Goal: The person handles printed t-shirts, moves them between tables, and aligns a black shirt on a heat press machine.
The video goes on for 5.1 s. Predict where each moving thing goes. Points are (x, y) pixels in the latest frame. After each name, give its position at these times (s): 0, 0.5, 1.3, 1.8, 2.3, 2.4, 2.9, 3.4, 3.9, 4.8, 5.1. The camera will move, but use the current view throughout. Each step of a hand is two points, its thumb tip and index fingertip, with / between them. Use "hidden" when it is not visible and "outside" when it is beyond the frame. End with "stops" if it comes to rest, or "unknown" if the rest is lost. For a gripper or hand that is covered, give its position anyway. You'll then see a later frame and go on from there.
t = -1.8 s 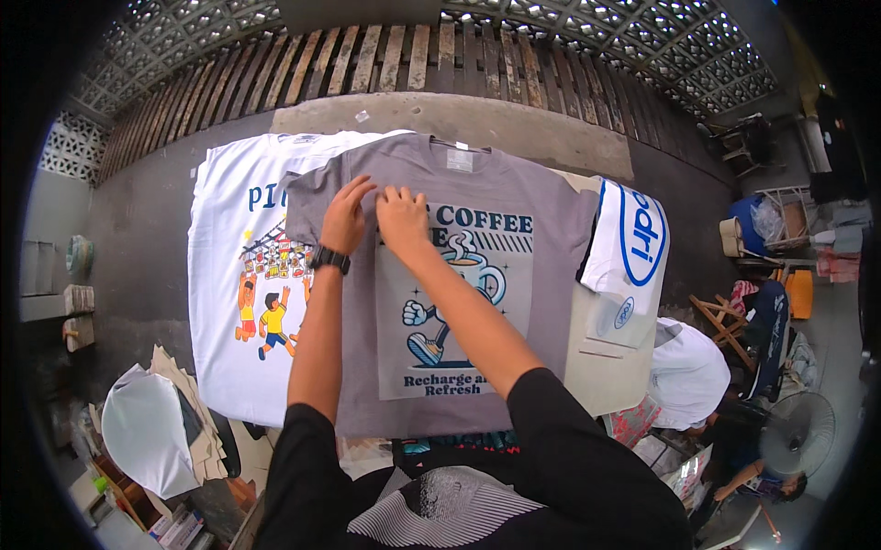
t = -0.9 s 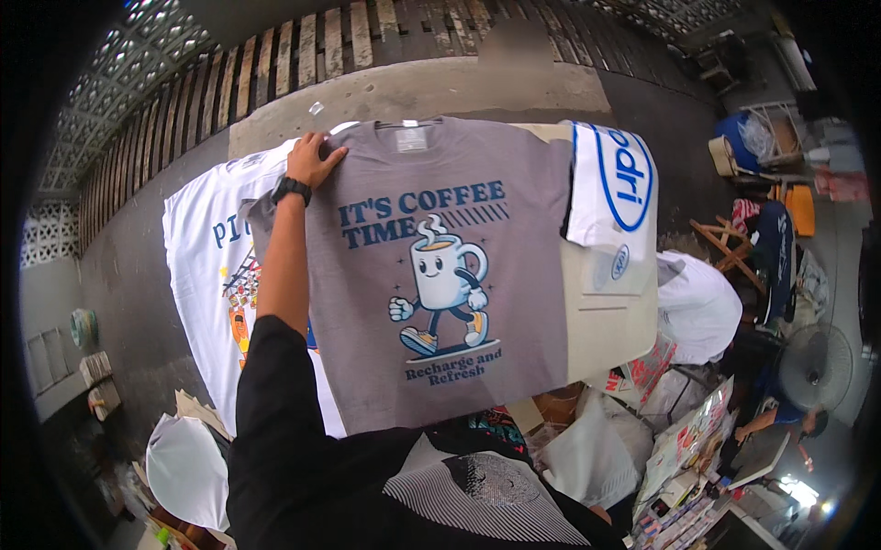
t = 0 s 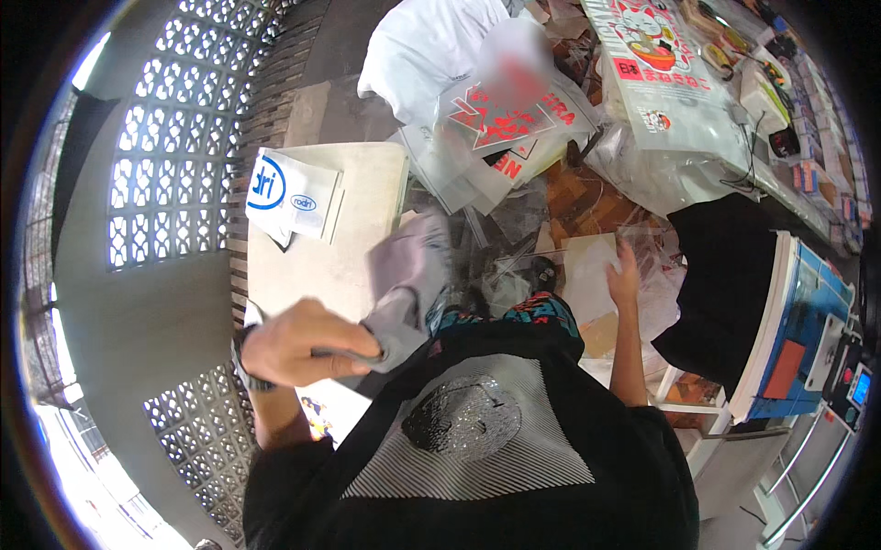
gray coffee-print t-shirt: (409, 289) (427, 343) (754, 428) outside outside outside outside outside outside (726, 461) (729, 473)
left hand: (358, 376)/(368, 361) (273, 407)/(294, 400) unknown
right hand: (608, 269)/(620, 246) (484, 327)/(447, 275) unknown

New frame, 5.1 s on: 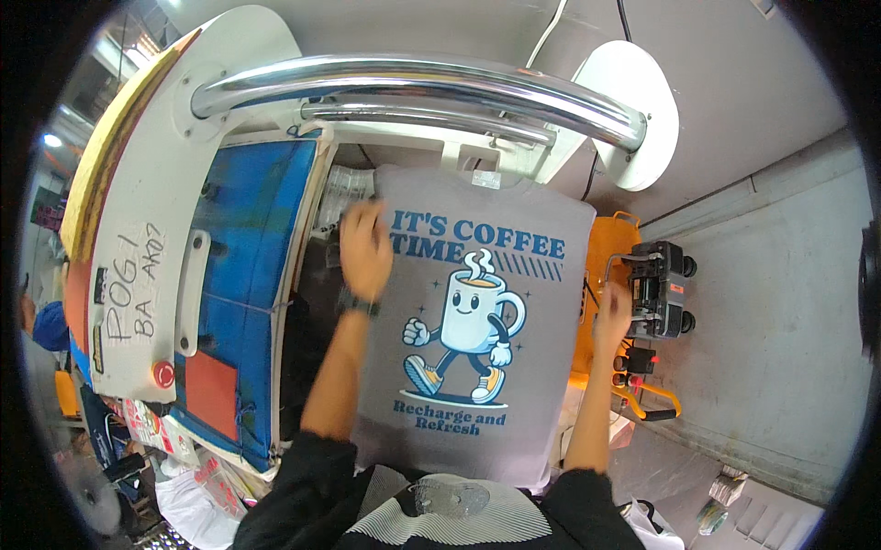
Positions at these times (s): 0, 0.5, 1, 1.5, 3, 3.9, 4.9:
gray coffee-print t-shirt: (468, 327) (464, 338) (454, 370) (453, 355) (490, 310) (490, 310) hidden
blue heat press head: (220, 282) (220, 282) (220, 282) (220, 282) (208, 288) (312, 299) (470, 362)
left hand: (378, 226)/(380, 208) (332, 431)/(349, 425) (328, 442)/(326, 441) (321, 431)/(323, 430) (297, 465)/(301, 461) (299, 467)/(301, 467) (316, 457)/(317, 454)
right hand: (604, 292)/(607, 291) (552, 468)/(543, 467) (560, 468)/(554, 470) (551, 468)/(548, 466) (159, 368)/(160, 353) (226, 399)/(233, 392) (436, 487)/(523, 503)

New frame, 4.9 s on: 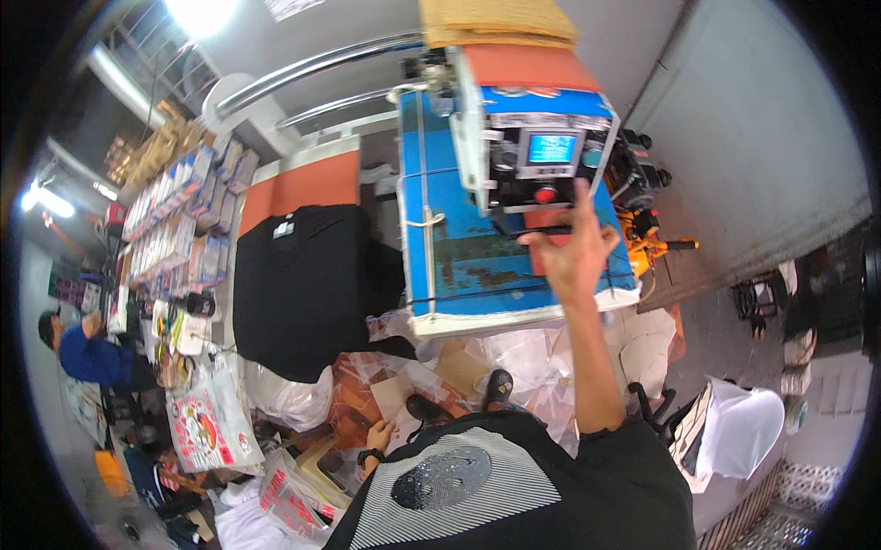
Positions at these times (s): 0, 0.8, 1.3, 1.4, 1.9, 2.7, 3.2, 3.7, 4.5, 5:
blue heat press head: (509, 199) (492, 168) stops
black t-shirt: (303, 289) (303, 289) (302, 290) (311, 284) (293, 295) (279, 279) (207, 286) (158, 354) (205, 325) (312, 247)
left hand: (394, 421)/(394, 422) (361, 420)/(364, 426) (265, 216)/(266, 213) (288, 194)/(290, 193) (316, 231)/(310, 218) (255, 236)/(249, 226) (179, 255)/(174, 248) (100, 303)/(98, 299) (128, 308)/(128, 309) (249, 185)/(242, 188)
right hand: (521, 240)/(578, 182) (335, 234)/(333, 220) (350, 233)/(341, 224) (359, 212)/(351, 189) (352, 284)/(342, 276) (350, 207)/(358, 204) (289, 217)/(299, 208) (314, 217)/(342, 207) (353, 209)/(375, 211) (390, 143)/(405, 144)

